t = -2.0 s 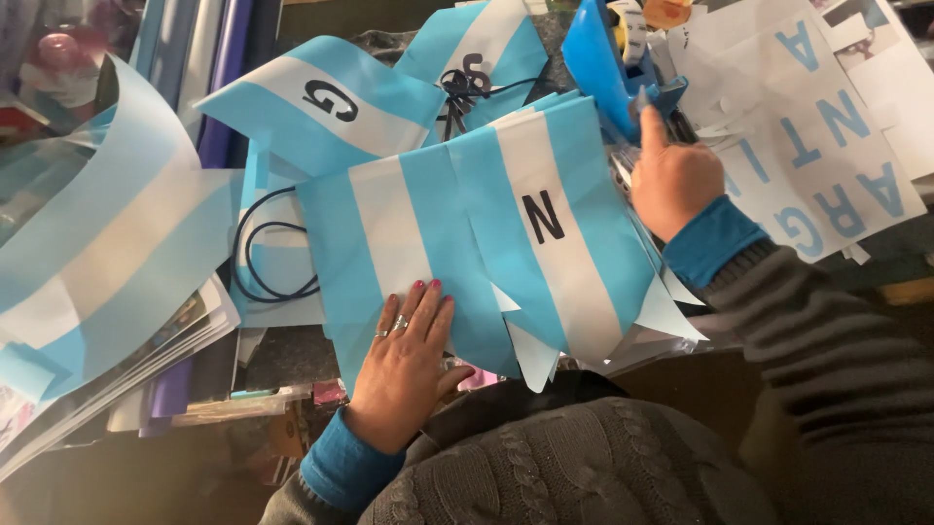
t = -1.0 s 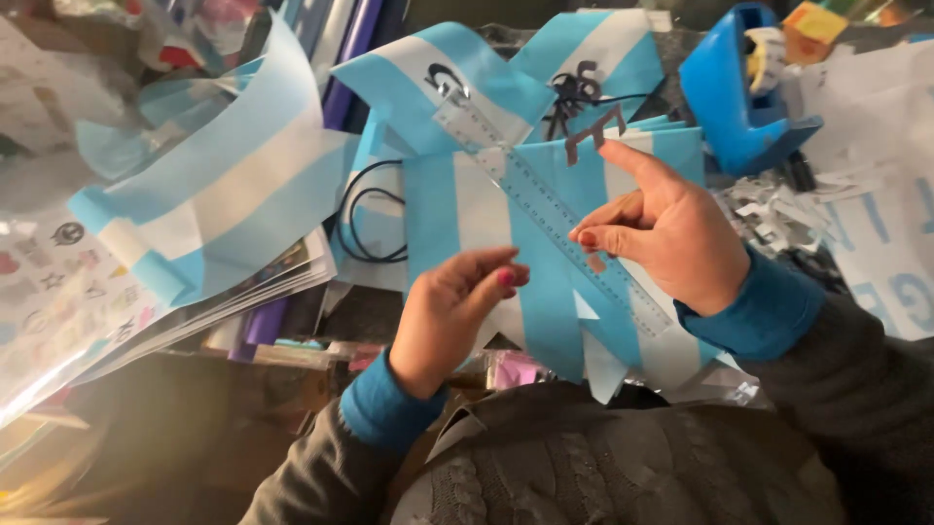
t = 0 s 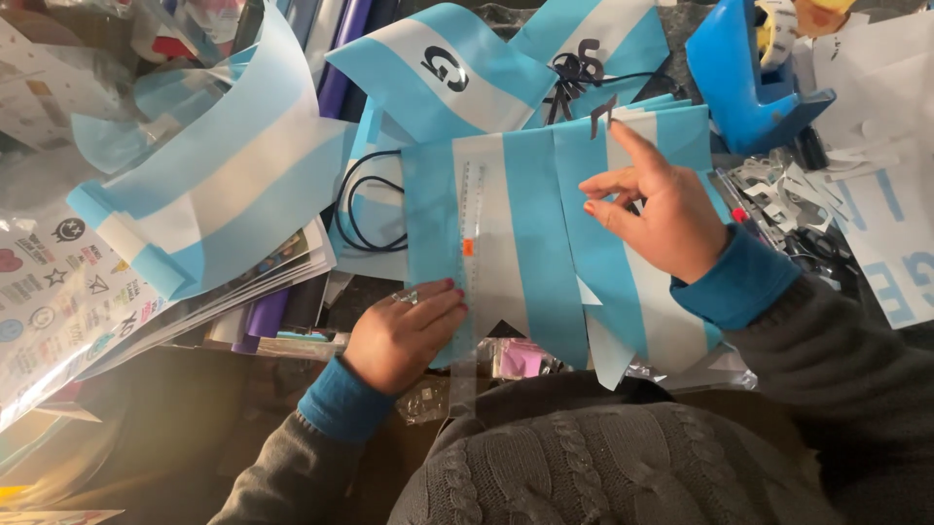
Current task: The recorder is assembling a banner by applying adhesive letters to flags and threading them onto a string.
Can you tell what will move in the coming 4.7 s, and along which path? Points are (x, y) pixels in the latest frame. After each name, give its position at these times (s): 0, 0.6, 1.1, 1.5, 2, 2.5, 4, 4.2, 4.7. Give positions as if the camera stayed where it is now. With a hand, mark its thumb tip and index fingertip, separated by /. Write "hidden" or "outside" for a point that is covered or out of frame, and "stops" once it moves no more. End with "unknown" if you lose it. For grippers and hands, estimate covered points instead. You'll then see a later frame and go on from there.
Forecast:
clear plastic ruler: (468, 284) (471, 281) (469, 263) stops
black adhesive letter E: (603, 115) (533, 151) (530, 153) (528, 155) (527, 155) (528, 156) (532, 137) (496, 188) (483, 227)
left hand: (443, 329)/(459, 309) (479, 275)/(481, 219) (475, 256)/(472, 197) (477, 253)/(469, 197) (473, 254)/(464, 183) (472, 254)/(461, 185) (471, 255)/(453, 183) (473, 257)/(453, 182) (475, 268)/(452, 185)
right hand: (595, 205)/(615, 119) (529, 257)/(540, 154) (526, 253)/(537, 156) (524, 254)/(535, 158) (526, 253)/(534, 158) (527, 253)/(535, 158) (551, 196)/(545, 134) (538, 180)/(517, 184) (504, 217)/(497, 229)

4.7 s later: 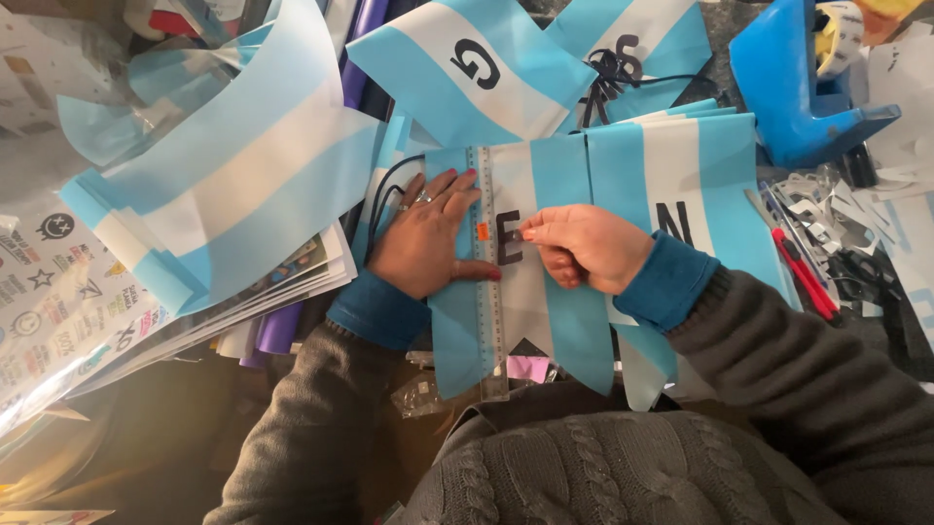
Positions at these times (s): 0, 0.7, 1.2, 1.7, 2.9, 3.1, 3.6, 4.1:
left hand: (498, 281)/(475, 191) (498, 283)/(476, 192) (500, 285)/(476, 195) (501, 279)/(477, 192) (507, 264)/(477, 194) stops
right hand: (531, 228)/(522, 240) (527, 233)/(515, 243) (526, 236)/(517, 247) (528, 235)/(521, 251) (525, 234)/(517, 249) (526, 235)/(518, 249) (536, 216)/(534, 209) (528, 236)/(503, 222)

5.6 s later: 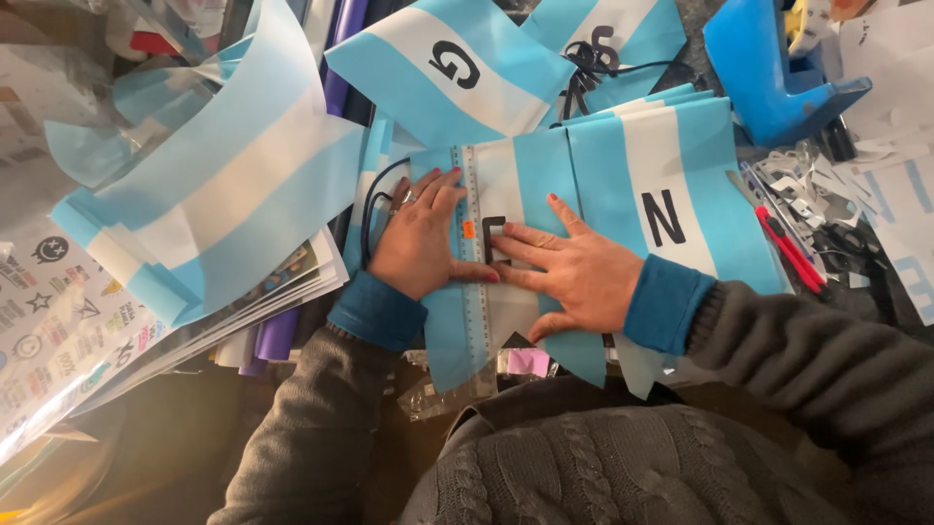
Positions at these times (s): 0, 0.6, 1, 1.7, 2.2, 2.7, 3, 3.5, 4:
clear plastic ruler: (473, 270) (476, 270) (477, 274) (485, 286) (540, 340) (678, 458) hidden outside outside
black adhesive letter E: (496, 242) (494, 243) (492, 241) (494, 257) (494, 257) (494, 257) (494, 257) (494, 257) (482, 265)
striped flag with E: (505, 252) (505, 252) (505, 252) (505, 252) (505, 252) (505, 252) (505, 252) (497, 274) (486, 271)
left hand: (495, 285)/(461, 190) (490, 281)/(458, 187) (490, 282)/(458, 186) (493, 279)/(457, 192) (452, 238)/(455, 198) (423, 265)/(423, 235) (402, 244)/(382, 212) (448, 214)/(398, 192) (455, 199)/(410, 164)
right hand: (530, 339)/(499, 260) (512, 319)/(486, 223) (542, 348)/(501, 273) (515, 301)/(516, 206) (510, 384)/(477, 295) (551, 391)/(518, 371) outside outside/(930, 177) (845, 314)/(836, 274)

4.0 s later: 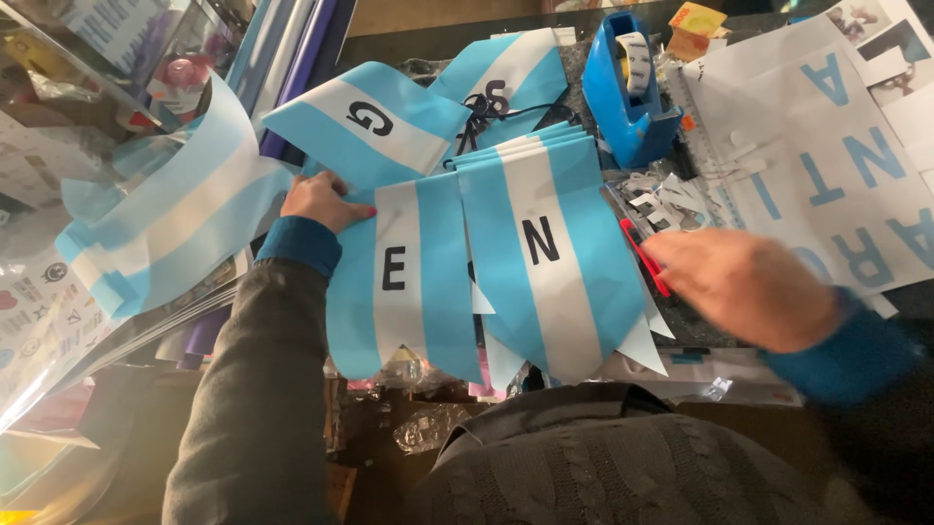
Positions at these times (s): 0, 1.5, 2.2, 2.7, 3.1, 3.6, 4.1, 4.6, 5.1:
black adhesive letter E: (393, 268) (394, 275) (402, 259) (482, 244) (555, 231) (563, 223) stops
striped flag with E: (398, 274) (399, 277) (402, 261) (539, 209) (559, 232) (586, 252) stops
striped flag with G: (369, 120) (369, 120) (369, 120) (369, 120) (369, 120) (386, 119) (398, 109) (398, 207) (478, 207)
striped flag with R: hidden hidden hidden hidden hidden hidden hidden (398, 118) (420, 136)
black string: (302, 227) (302, 227) (302, 227) (495, 171) (507, 191) (568, 163) stops
left hand: (373, 215)/(339, 190) (339, 198)/(340, 200) (335, 155)/(339, 157) (495, 70)/(508, 75) (443, 140)/(447, 130) (378, 173)/(397, 150) (366, 113)/(361, 122) (470, 266)/(475, 231) (372, 121)/(366, 116)
right hand: (665, 283)/(651, 248) (513, 249)/(497, 211) (503, 186)/(494, 153) (572, 111)/(565, 99) (589, 157)/(599, 115) (608, 161)/(619, 110) (608, 156)/(621, 103) (491, 196)/(478, 190) (571, 152)/(556, 142)

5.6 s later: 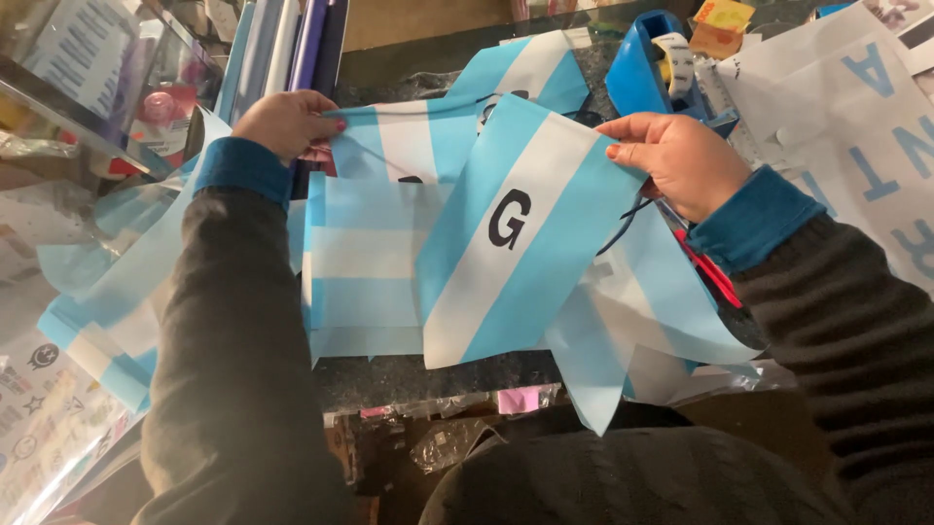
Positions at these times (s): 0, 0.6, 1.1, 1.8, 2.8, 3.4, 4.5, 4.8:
striped flag with G: (509, 220) (545, 188) (601, 160) (664, 240) (493, 230) (521, 219) (525, 195) (527, 200)
striped flag with R: (409, 153) (365, 120) (380, 130) (347, 156) (394, 138) stops
black string: (620, 230) (620, 230) hidden hidden (323, 204) (304, 193) (335, 155) (413, 174)
left hand: (342, 121)/(341, 115) outside outside/(278, 0) (209, 37)/(231, 44) (199, 147)/(189, 134) (254, 202)/(272, 218) (263, 145)/(273, 138) (439, 127)/(431, 135)
right hand: (613, 146)/(593, 140) (665, 98)/(648, 85) (762, 56)/(751, 43) (795, 71)/(760, 63) (547, 168)/(525, 153) (579, 127)/(560, 115) (587, 95)/(570, 85) (581, 100)/(564, 88)

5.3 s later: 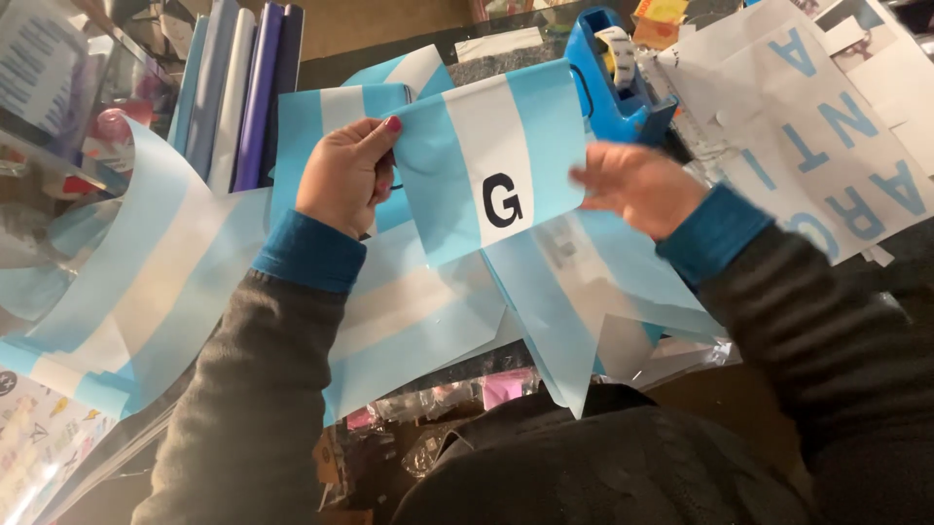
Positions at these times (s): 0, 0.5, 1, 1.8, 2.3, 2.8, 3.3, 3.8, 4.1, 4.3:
striped flag with G: (499, 187) (557, 233) (562, 248) stops
striped flag with R: (339, 117) (339, 117) (339, 117) (339, 117) (339, 117) (370, 128) (362, 84) (216, 37) (200, 52) (195, 47)
black string: (397, 182) (418, 198) (392, 186) (376, 202) (376, 242) (376, 242) (376, 242) (402, 220) (434, 175) (434, 174)
left hand: (391, 118)/(404, 141) (413, 163)/(413, 188) (372, 179)/(363, 185) (358, 200)/(347, 191) (305, 131)/(292, 131) (369, 99)/(346, 79) (336, 63)/(324, 51) (231, 29)/(222, 13) (137, 6)/outside (118, 7)/outside
right hand: (600, 147)/(583, 156) (627, 199)/(618, 207) (621, 224)/(639, 239) (518, 257)/(533, 201) (481, 278)/(473, 209) (492, 285)/(482, 219) (490, 285)/(478, 219) (478, 281)/(469, 220) (474, 272)/(464, 216) (482, 244)/(474, 205)

